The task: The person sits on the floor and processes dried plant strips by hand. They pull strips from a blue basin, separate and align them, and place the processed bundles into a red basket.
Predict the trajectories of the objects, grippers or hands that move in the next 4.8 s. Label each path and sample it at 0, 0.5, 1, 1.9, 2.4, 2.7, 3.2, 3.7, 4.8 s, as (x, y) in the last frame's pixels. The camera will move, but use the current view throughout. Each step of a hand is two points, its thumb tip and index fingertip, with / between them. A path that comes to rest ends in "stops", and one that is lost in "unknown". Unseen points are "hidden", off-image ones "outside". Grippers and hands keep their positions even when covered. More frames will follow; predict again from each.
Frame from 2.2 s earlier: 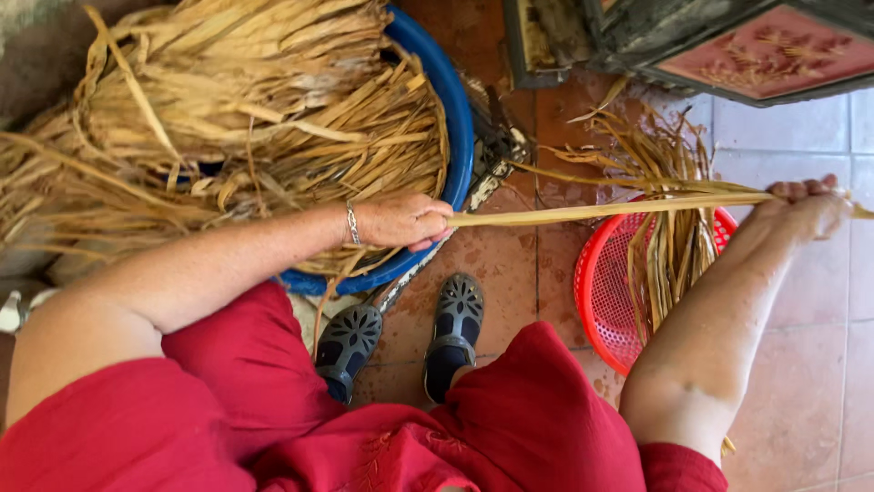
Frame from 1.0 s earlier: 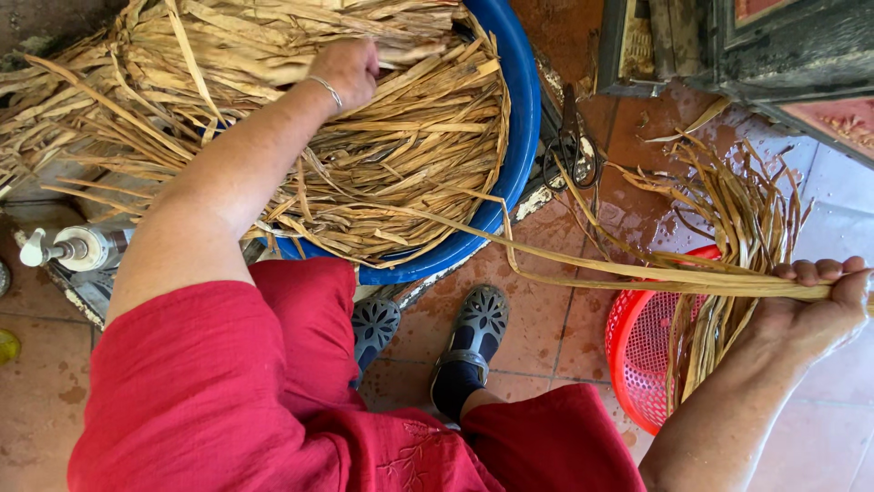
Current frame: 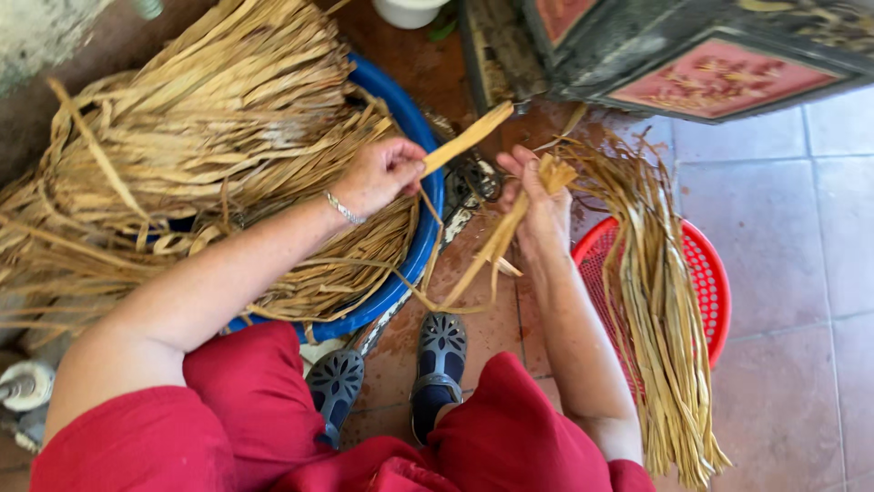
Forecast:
bundle of dried plant strips: (508, 225) (516, 223) (558, 192) (655, 208) (625, 211) (603, 214) (552, 220) (523, 204) (538, 192)
dried plant strip: (444, 153) (520, 170) (535, 189) (568, 229) hidden hidden hidden hidden hidden
dried plant strip: hidden hidden hidden hidden hidden hidden (388, 127) (473, 180) (516, 187)
left hand: (421, 167)/(424, 164) (515, 189)/(511, 187) (531, 192)/(512, 208) (435, 249)/(426, 259) (337, 214)/(334, 203) (350, 269)/(353, 259) (370, 151)/(383, 138) (457, 201)/(461, 178) (494, 202)/(487, 227)
right hand: (532, 161)/(521, 150) (539, 164)/(525, 150) (597, 149)/(577, 144) (782, 198)/(770, 186) unknown

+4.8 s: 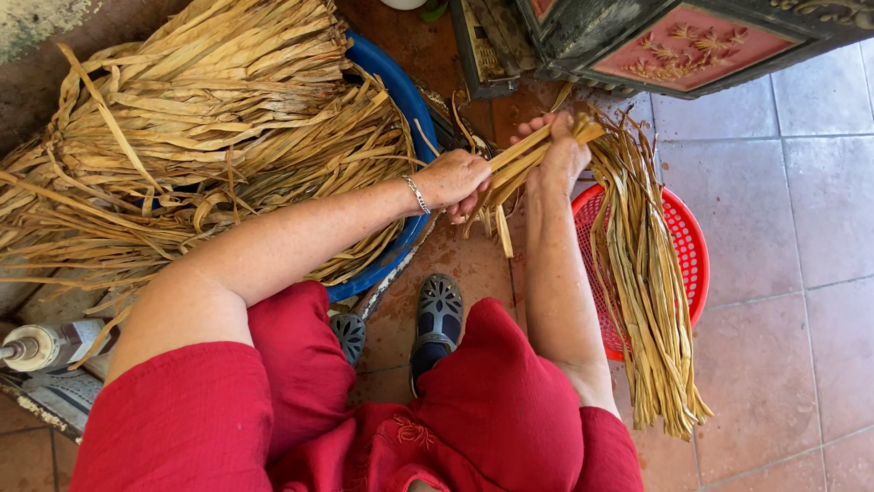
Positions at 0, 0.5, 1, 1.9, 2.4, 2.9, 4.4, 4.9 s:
bundle of dried plant strips: (526, 161) (570, 183) (657, 193) (570, 205) (491, 177) (492, 180) (615, 183) (645, 187)
dried plant strip: (505, 156) (523, 187) hidden hidden hidden hidden hidden hidden
dried plant strip: hidden hidden hidden hidden (448, 142) (481, 142) (525, 191) hidden
left hand: (485, 169)/(478, 193) (452, 207)/(441, 225) (383, 211)/(376, 222) (364, 199)/(344, 197) (424, 160)/(429, 165) (485, 146)/(482, 168) (432, 210)/(421, 230) (320, 215)/(324, 207)
right hand: (568, 114)/(551, 115) (645, 147)/(632, 142) (749, 180)/(732, 173) (594, 150)/(606, 144) (496, 127)/(486, 118) (492, 135)/(487, 133) (689, 158)/(680, 155) (745, 145)/(737, 145)

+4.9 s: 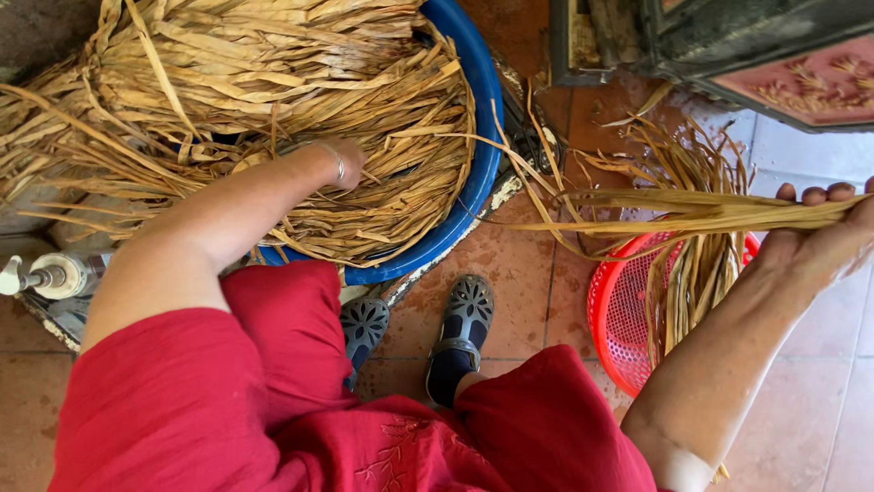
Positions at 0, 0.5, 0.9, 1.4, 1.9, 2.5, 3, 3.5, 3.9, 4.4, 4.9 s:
bundle of dried plant strips: (731, 215) (639, 200) (576, 200) (578, 191) (607, 180) (638, 178) (678, 194) (735, 212) (683, 216) (615, 200) (595, 212)
dried plant strip: hidden hidden (455, 105) (575, 144) (590, 167) (604, 174) (609, 193) (643, 211) hidden hidden hidden
left hand: (352, 178)/(356, 167) (404, 166)/(405, 146) (444, 111)/(443, 116) (565, 153)/(571, 158) (574, 174)/(553, 199) (547, 189)/(528, 211) (503, 199)/(486, 221) (390, 210)/(388, 209) (401, 174)/(416, 143) (411, 161)/(419, 148) (417, 139)/(423, 119)
right hand: outside/(868, 193) (693, 154)/(711, 148) (606, 135)/(586, 138) (599, 140)/(594, 133) (668, 142)/(643, 134) (737, 150)/(720, 141) (788, 181)/(779, 176) (869, 202)/(854, 192) (812, 180)/(784, 176) (664, 148)/(664, 145) (652, 163)/(632, 157)

